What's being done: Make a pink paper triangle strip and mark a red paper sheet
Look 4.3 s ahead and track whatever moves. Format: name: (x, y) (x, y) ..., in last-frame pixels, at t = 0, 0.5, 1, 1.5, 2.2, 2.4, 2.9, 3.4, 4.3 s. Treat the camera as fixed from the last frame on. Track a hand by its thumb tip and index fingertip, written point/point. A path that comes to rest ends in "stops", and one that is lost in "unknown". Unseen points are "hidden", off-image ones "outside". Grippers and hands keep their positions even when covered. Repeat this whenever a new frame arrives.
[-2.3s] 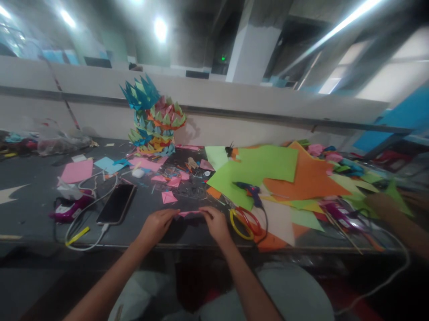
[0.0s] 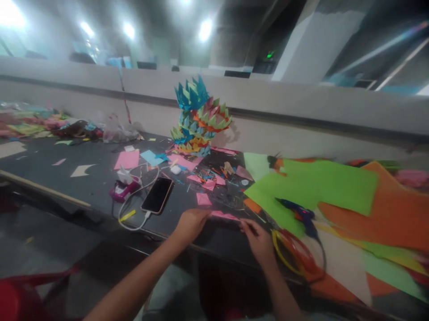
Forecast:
pink paper triangle strip: (224, 216) (228, 216) (230, 221) (234, 213) (294, 210) (288, 212) (232, 215) (229, 223) (227, 223)
right hand: (243, 222)/(240, 221) (243, 222)/(243, 222) (239, 227)/(237, 229) (244, 223)/(240, 226) (276, 210)/(275, 216) (275, 208)/(273, 213) (245, 220)/(240, 219) (238, 228)/(233, 225) (237, 228)/(231, 224)

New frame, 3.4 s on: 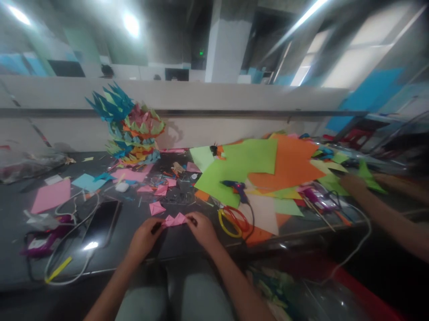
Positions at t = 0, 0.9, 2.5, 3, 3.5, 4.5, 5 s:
pink paper triangle strip: (175, 220) (174, 220) (170, 217) (169, 215) (164, 214) stops
yellow glue stick: hidden hidden hidden (303, 133) (156, 194) (150, 197) (152, 197)
yellow and orange paper sheets: (290, 166) (290, 166) (290, 166) (290, 166) (290, 166) (234, 165) (248, 162)
left hand: (164, 225)/(165, 223) (163, 226)/(164, 224) (160, 223)/(160, 225) (160, 223)/(159, 224) (164, 204)/(152, 188) (145, 202)/(151, 194) (145, 203)/(151, 195)

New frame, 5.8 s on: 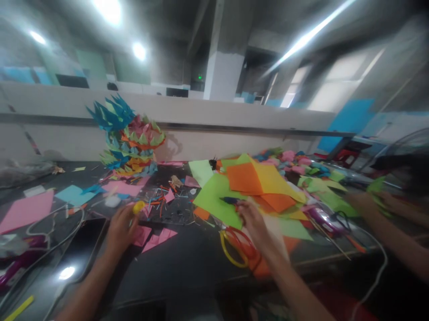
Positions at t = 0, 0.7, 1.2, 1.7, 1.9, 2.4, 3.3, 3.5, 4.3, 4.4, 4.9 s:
pink paper triangle strip: (159, 238) (159, 238) (159, 238) (159, 238) (161, 233) (167, 234) stops
yellow glue stick: (138, 208) (166, 236) (172, 252) (186, 244) (183, 248) stops
blue hot glue gun: (235, 202) (235, 202) (235, 202) (235, 202) (235, 202) (234, 202) (218, 202) (206, 208) (187, 218) stops
left hand: (138, 215)/(137, 206) (169, 252)/(177, 232) (166, 261)/(168, 249) (143, 236)/(143, 229) (157, 236)/(158, 233) (162, 237)/(165, 239) (166, 239)/(166, 238) (165, 239)/(164, 241) stops
right hand: (240, 206)/(238, 206) (178, 247)/(177, 233) (189, 253)/(187, 252) (198, 251)/(197, 243) (216, 236)/(217, 231) (234, 205)/(240, 209) (215, 211)/(221, 207) (203, 218)/(211, 208) (193, 223)/(193, 214) stops

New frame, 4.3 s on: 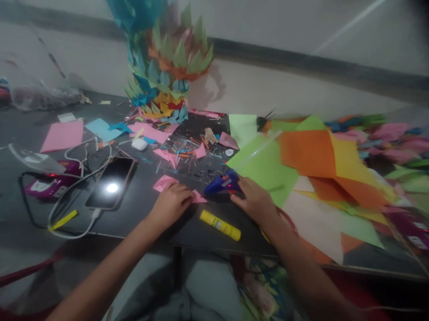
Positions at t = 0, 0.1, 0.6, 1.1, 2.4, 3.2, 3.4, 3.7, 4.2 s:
blue hot glue gun: (225, 184) (224, 184) (225, 185) (229, 186) (229, 187) (229, 190) (230, 190) (245, 188) (280, 177)
right hand: (231, 191)/(233, 181) (232, 191)/(233, 180) (235, 191)/(234, 181) (240, 193)/(238, 183) (237, 196)/(235, 188) (242, 199)/(239, 190) (243, 199)/(239, 190) (252, 197)/(253, 188) (287, 179)/(289, 174)

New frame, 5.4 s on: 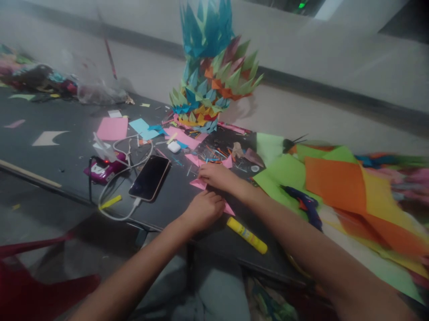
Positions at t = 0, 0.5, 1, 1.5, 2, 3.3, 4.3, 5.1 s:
small folded pink paper piece: (199, 183) (209, 179) (211, 178) (242, 187) (241, 205) (235, 210) stops
right hand: (202, 178)/(199, 181) (212, 178)/(207, 180) (209, 180)/(213, 178) (242, 187)/(237, 181) (241, 203)/(239, 200) (236, 207)/(231, 203) (237, 211)/(231, 202) (236, 212)/(231, 200)

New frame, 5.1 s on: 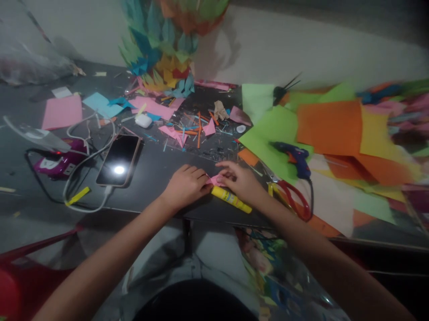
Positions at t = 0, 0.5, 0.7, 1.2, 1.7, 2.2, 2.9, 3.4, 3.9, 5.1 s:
pink paper triangle strip: (212, 181) (215, 181) (215, 180) (205, 175) (206, 173) (206, 173) (205, 174) (201, 175) (203, 176) (198, 177)
small folded pink paper piece: (217, 179) (219, 180) (219, 179) (216, 169) (215, 170) (215, 171) (216, 171) (217, 171) (212, 175) hidden
yellow glue stick: (231, 199) (231, 199) (231, 199) (214, 181) (221, 164) (219, 166) (213, 166) (206, 168) (216, 167) (204, 187)
left hand: (210, 183)/(206, 181) (211, 184)/(206, 184) (211, 185)/(207, 184) (201, 187)/(203, 179) (201, 188)/(203, 186) (205, 192)/(210, 178) (201, 190)/(205, 181) (199, 190)/(203, 185) (199, 190)/(202, 187) (191, 184)/(197, 182)
right hand: (220, 178)/(214, 168) (220, 178)/(214, 174) (219, 182)/(219, 180) (218, 181)/(212, 176) (223, 167)/(219, 161) (224, 173)/(218, 160) (215, 182)/(214, 167) (213, 184)/(210, 169) (218, 186)/(212, 171) (202, 175)/(201, 172)

